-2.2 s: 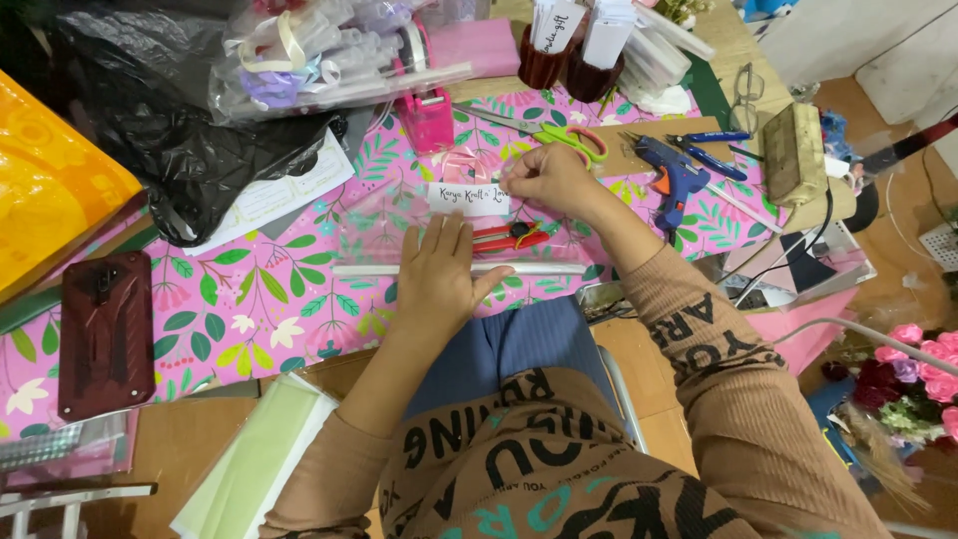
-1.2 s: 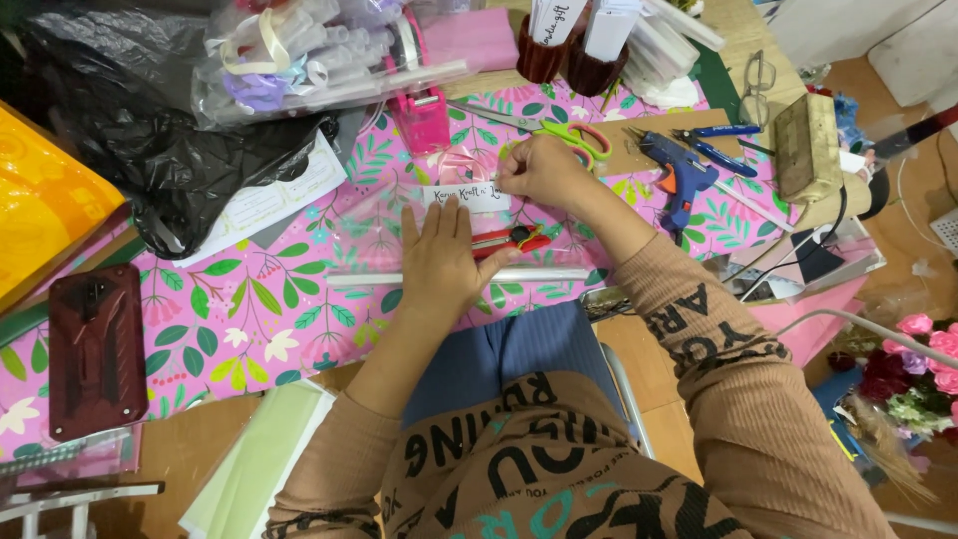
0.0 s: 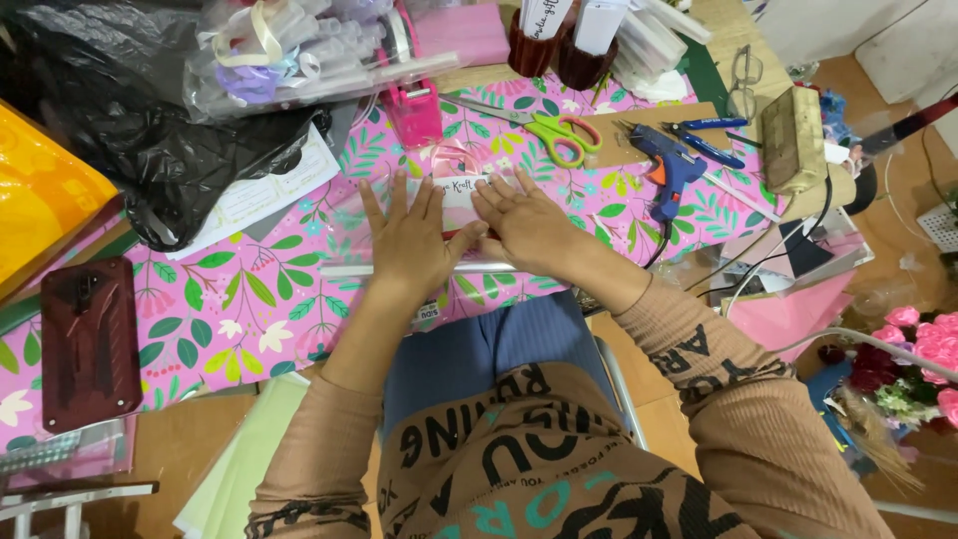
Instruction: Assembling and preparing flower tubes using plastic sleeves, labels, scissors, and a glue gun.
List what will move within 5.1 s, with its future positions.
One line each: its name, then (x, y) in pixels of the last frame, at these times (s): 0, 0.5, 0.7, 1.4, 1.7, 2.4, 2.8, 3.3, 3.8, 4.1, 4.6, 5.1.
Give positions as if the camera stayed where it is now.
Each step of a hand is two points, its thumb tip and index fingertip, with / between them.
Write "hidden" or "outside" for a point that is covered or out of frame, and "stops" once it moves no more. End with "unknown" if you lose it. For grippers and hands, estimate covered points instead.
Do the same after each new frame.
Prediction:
clear sleeve tube with pink bow and label: (455, 234) (453, 236) (453, 230) (444, 250) (444, 256) (408, 237) (414, 264) (408, 261) (405, 255) (412, 263) (415, 264) (415, 255)
red utility knife: (467, 237) (467, 237) (486, 224) (554, 184) (569, 196) stops
left hand: (484, 221)/(437, 191) (483, 235)/(438, 195) (478, 287)/(467, 257) (453, 287)/(452, 289) (447, 286)/(449, 289) (423, 266)/(410, 260) (453, 330)/(449, 333) (412, 294)/(418, 292) (420, 299)/(407, 284) (401, 292)/(400, 288) (397, 293)/(389, 288) (389, 280)/(379, 266)
right hand: (476, 243)/(476, 200) (488, 215)/(487, 187) (493, 251)/(489, 229) (558, 210)/(557, 185) (555, 229)/(550, 212) (463, 277)/(452, 267) (470, 282)/(460, 281) (457, 279)/(456, 280) (457, 275)/(456, 262) (470, 280)/(469, 268) (475, 280)/(476, 267) (476, 261)/(478, 251)

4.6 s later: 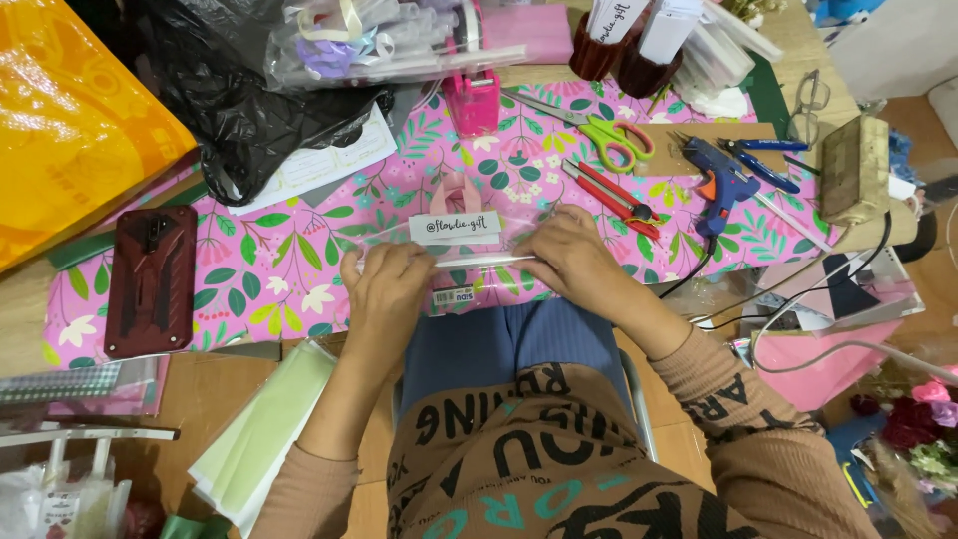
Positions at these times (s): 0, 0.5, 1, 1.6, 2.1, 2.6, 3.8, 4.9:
clear sleeve tube with pink bow and label: (458, 244) (459, 236) (465, 228) (465, 238) (504, 328) (497, 314) (450, 290) (488, 281)
left hand: (437, 270)/(430, 264) (431, 256)/(423, 242) (431, 236)/(420, 225) (407, 225)/(400, 209) (514, 277)/(544, 271) (514, 283)/(524, 277) (437, 263)/(452, 273) (502, 278)/(493, 255)
right hand: (513, 267)/(515, 255) (517, 249)/(519, 239) (517, 232)/(520, 222) (527, 243)/(526, 234) (592, 327)/(538, 293) (564, 272)/(575, 238) (497, 332)/(492, 313) (508, 323)/(507, 318)

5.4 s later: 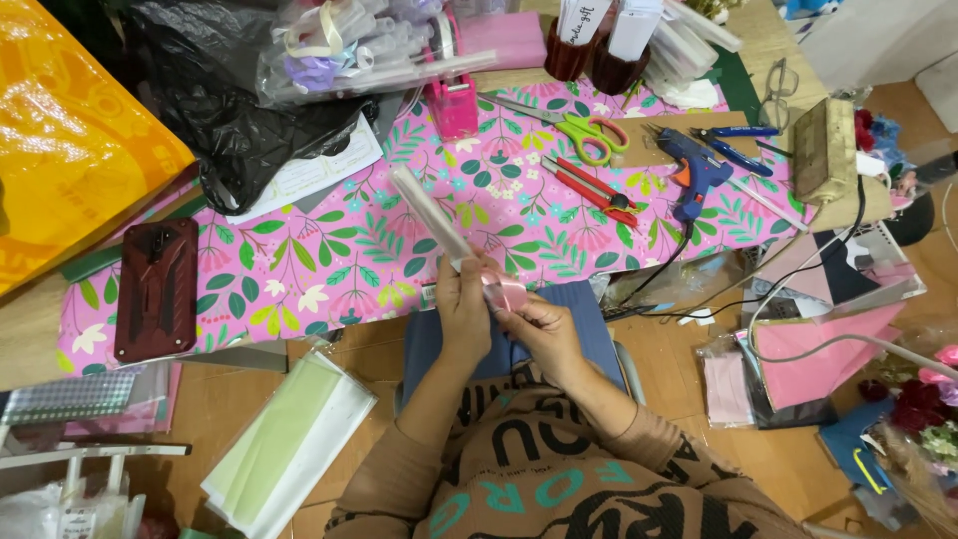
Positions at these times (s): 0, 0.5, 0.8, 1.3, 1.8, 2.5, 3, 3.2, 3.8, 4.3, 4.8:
clear sleeve tube with pink bow and label: (477, 269) (468, 278) (421, 249) (436, 164) (447, 164) (450, 162) (449, 161) (446, 163) (457, 258) (467, 283) (482, 303)
left hand: (468, 263)/(484, 254) (453, 262)/(466, 255) (401, 216)/(421, 228) (427, 111)/(438, 120) (438, 117)/(449, 103) (440, 116)/(451, 100) (437, 117)/(451, 103) (434, 118)/(451, 106) (463, 240)/(464, 241) (471, 260)/(471, 264) (479, 259)/(492, 267)
right hand: (495, 315)/(495, 312) (490, 328)/(489, 312) (502, 164)/(509, 152) (458, 70)/(468, 86) (448, 65)/(460, 80) (461, 79)/(465, 84) (460, 91)/(470, 102) (465, 100)/(474, 105) (474, 255)/(492, 170) (492, 275)/(505, 202) (526, 235)/(474, 212)

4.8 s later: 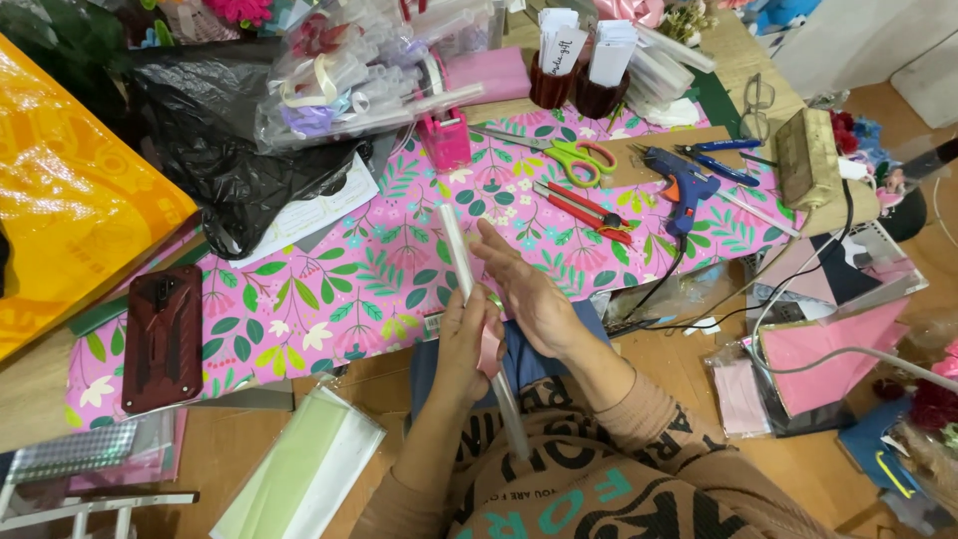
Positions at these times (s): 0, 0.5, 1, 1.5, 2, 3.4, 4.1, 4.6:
clear sleeve tube with pink bow and label: (482, 329) (485, 333) (488, 337) (482, 332) (418, 217) (432, 191) (434, 193) (393, 234)
left hand: (476, 286)/(490, 293) (477, 290)/(492, 295) (482, 296)/(495, 299) (480, 306)/(489, 300) (405, 169)/(415, 183) (414, 146)/(425, 151) (415, 153)/(428, 154) (344, 198)/(372, 214)
right hand: (519, 261)/(468, 242) (507, 262)/(465, 245) (506, 273)/(476, 249) (488, 281)/(465, 241) (461, 124)/(462, 113) (450, 115)/(461, 117) (452, 146)/(465, 153) (492, 296)/(505, 227)

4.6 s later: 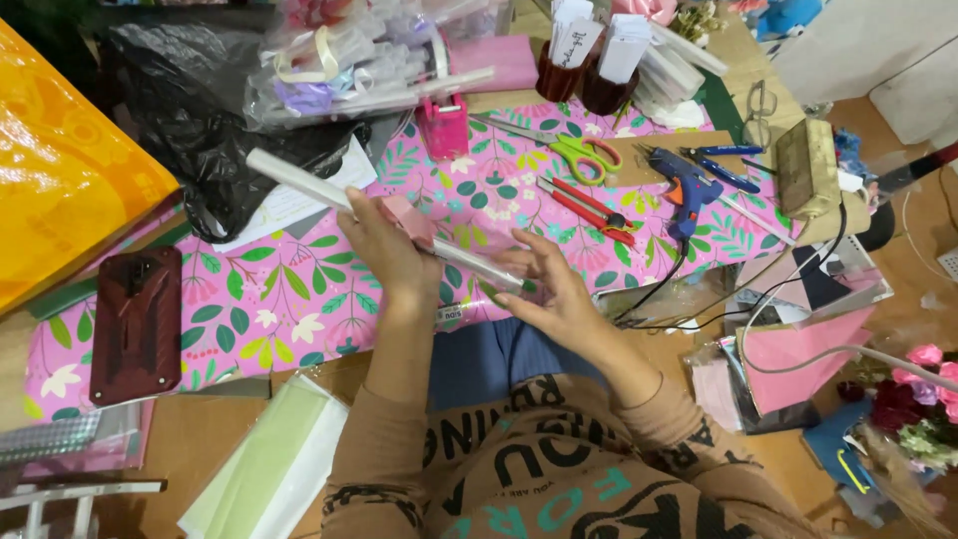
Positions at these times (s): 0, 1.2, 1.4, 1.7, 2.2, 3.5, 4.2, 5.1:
clear sleeve tube with pink bow and label: (397, 228) (396, 249) (399, 251) (403, 254) (403, 267) (593, 234) (667, 11) (671, 23)
left hand: (346, 187)/(374, 205) (353, 222)/(362, 223) (355, 219)/(361, 222) (359, 220)/(374, 221) (366, 247)/(381, 247) (293, 256)/(355, 209) (376, 224)/(369, 212) (369, 227)/(367, 215)
right hand: (498, 296)/(514, 225) (536, 293)/(488, 290) (535, 293)/(490, 291) (536, 293)/(500, 276) (499, 310)/(494, 290) (692, 279)/(690, 253) (697, 31)/(701, 22) outside

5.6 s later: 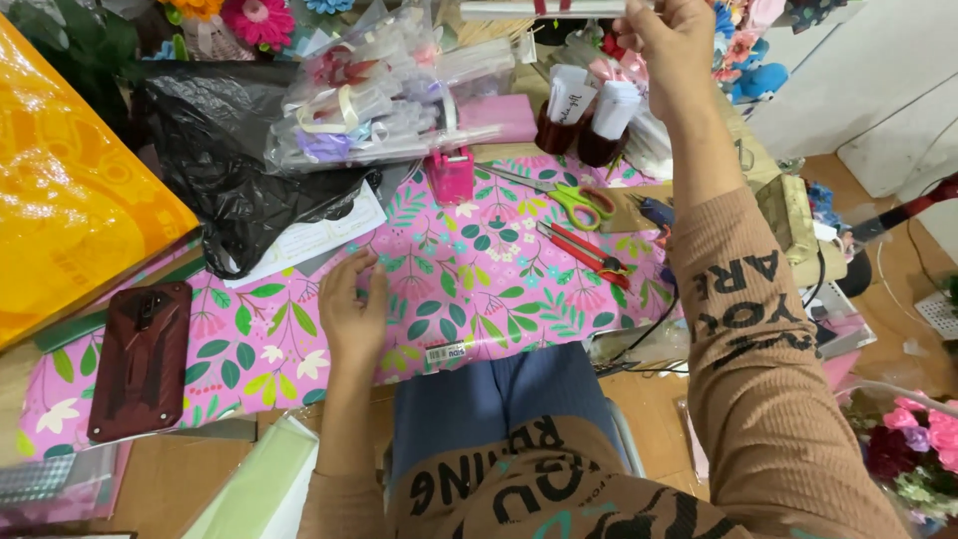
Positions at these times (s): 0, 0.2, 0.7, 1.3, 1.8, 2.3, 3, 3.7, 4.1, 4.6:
green-handled scissors: (555, 193) (555, 193) (555, 193) (555, 193) (555, 193) (555, 193) (555, 193) (549, 195) (578, 204) (548, 357)
clear sleeve tube with dark red ribbon: (545, 7) (532, 10) outside (423, 10) (431, 19) (431, 19) hidden hidden hidden hidden
clear sleeve tube with pink bow: hidden hidden hidden hidden (468, 55) (585, 29) (462, 286) (450, 284) (443, 285) (441, 292)
left hand: (379, 270)/(377, 258) (380, 271)/(379, 259) (381, 272)/(380, 260) (382, 271)/(380, 258) (384, 274)/(385, 262) (377, 272)/(381, 260) (541, 340)/(506, 300) (477, 333)/(487, 332) (457, 334)/(471, 334) (466, 347)/(482, 324)
right hand: (629, 3)/(626, 5) (607, 4)/(602, 1) outside (472, 6)/outside (510, 45)/(506, 23) (731, 21)/(728, 23) (556, 364)/(572, 366) (577, 218)/(581, 199) (594, 243)/(606, 236) (565, 418)/(552, 397)

